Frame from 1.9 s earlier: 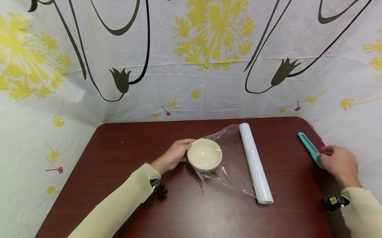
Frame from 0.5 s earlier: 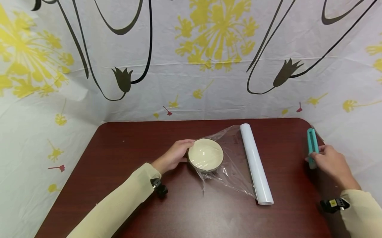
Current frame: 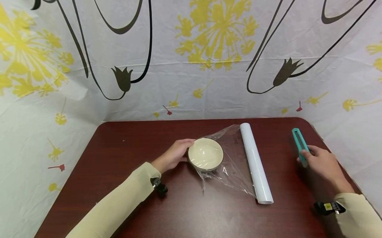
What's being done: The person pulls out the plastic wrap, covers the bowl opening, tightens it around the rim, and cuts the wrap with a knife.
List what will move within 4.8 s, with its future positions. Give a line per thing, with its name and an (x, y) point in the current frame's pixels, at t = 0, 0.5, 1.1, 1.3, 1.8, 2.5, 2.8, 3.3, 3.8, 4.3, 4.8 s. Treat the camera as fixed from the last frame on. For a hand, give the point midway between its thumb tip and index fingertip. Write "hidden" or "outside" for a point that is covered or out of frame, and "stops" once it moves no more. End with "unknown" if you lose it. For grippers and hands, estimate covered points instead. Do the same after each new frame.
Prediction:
teal utility knife: (301, 147) (296, 146) (294, 145) (293, 145) (293, 144) (287, 142) (276, 139) (246, 143) (239, 148) (238, 151) (236, 152)
left hand: (199, 142) (199, 143) (199, 142) (199, 142) (198, 142) (200, 140) (205, 132) (216, 129) (222, 131) (224, 133) (227, 133)
right hand: (307, 149) (301, 149) (300, 148) (301, 149) (301, 151) (298, 150) (282, 140) (249, 141) (241, 147) (240, 149) (239, 150)

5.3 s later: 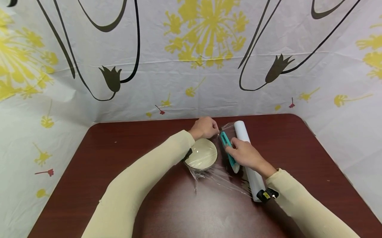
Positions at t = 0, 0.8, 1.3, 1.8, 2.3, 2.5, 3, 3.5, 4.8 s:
teal utility knife: (230, 151) (234, 156) (236, 162) (238, 169) (242, 175) (245, 177) (250, 186) (256, 197) (268, 213)
right hand: (233, 149) (237, 154) (240, 159) (241, 165) (245, 171) (248, 173) (251, 182) (255, 192) (268, 207)

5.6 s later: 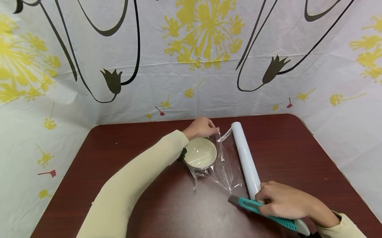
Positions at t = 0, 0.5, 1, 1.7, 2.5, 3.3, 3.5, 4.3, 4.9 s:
teal utility knife: (272, 214) (281, 212) (268, 176) (264, 146) (266, 146) (271, 146) stops
left hand: (221, 131) (202, 130) (194, 144) (195, 154) stops
right hand: (269, 210) (277, 205) (273, 171) (273, 142) (274, 143) (282, 142) stops

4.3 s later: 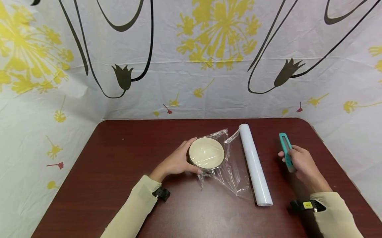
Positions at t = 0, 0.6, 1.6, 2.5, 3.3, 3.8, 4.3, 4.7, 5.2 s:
right hand: (293, 148) (294, 147) (298, 148) (284, 147) (233, 169) (227, 176) (223, 175) (226, 168) (225, 168)

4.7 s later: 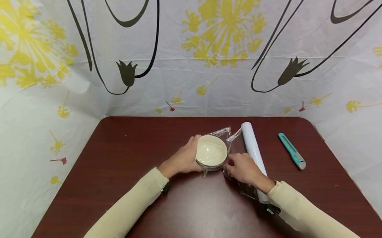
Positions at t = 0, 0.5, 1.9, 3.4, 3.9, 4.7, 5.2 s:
white roll of plastic wrap: (257, 161) (257, 161) (257, 161) (266, 161) (262, 162) stops
right hand: (228, 166) (228, 165) (228, 166) (228, 168) (228, 163) (237, 145) (231, 138)

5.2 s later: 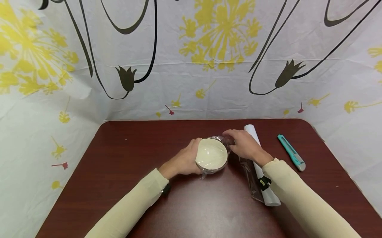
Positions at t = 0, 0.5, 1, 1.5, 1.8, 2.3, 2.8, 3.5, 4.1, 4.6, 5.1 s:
left hand: (207, 156) (207, 156) (208, 156) (207, 156) (207, 154) (209, 156) (208, 155) (209, 156) (207, 155) (205, 153) (200, 152)
right hand: (230, 140) (226, 146) (227, 147) (227, 152) (227, 152) (227, 155) stops

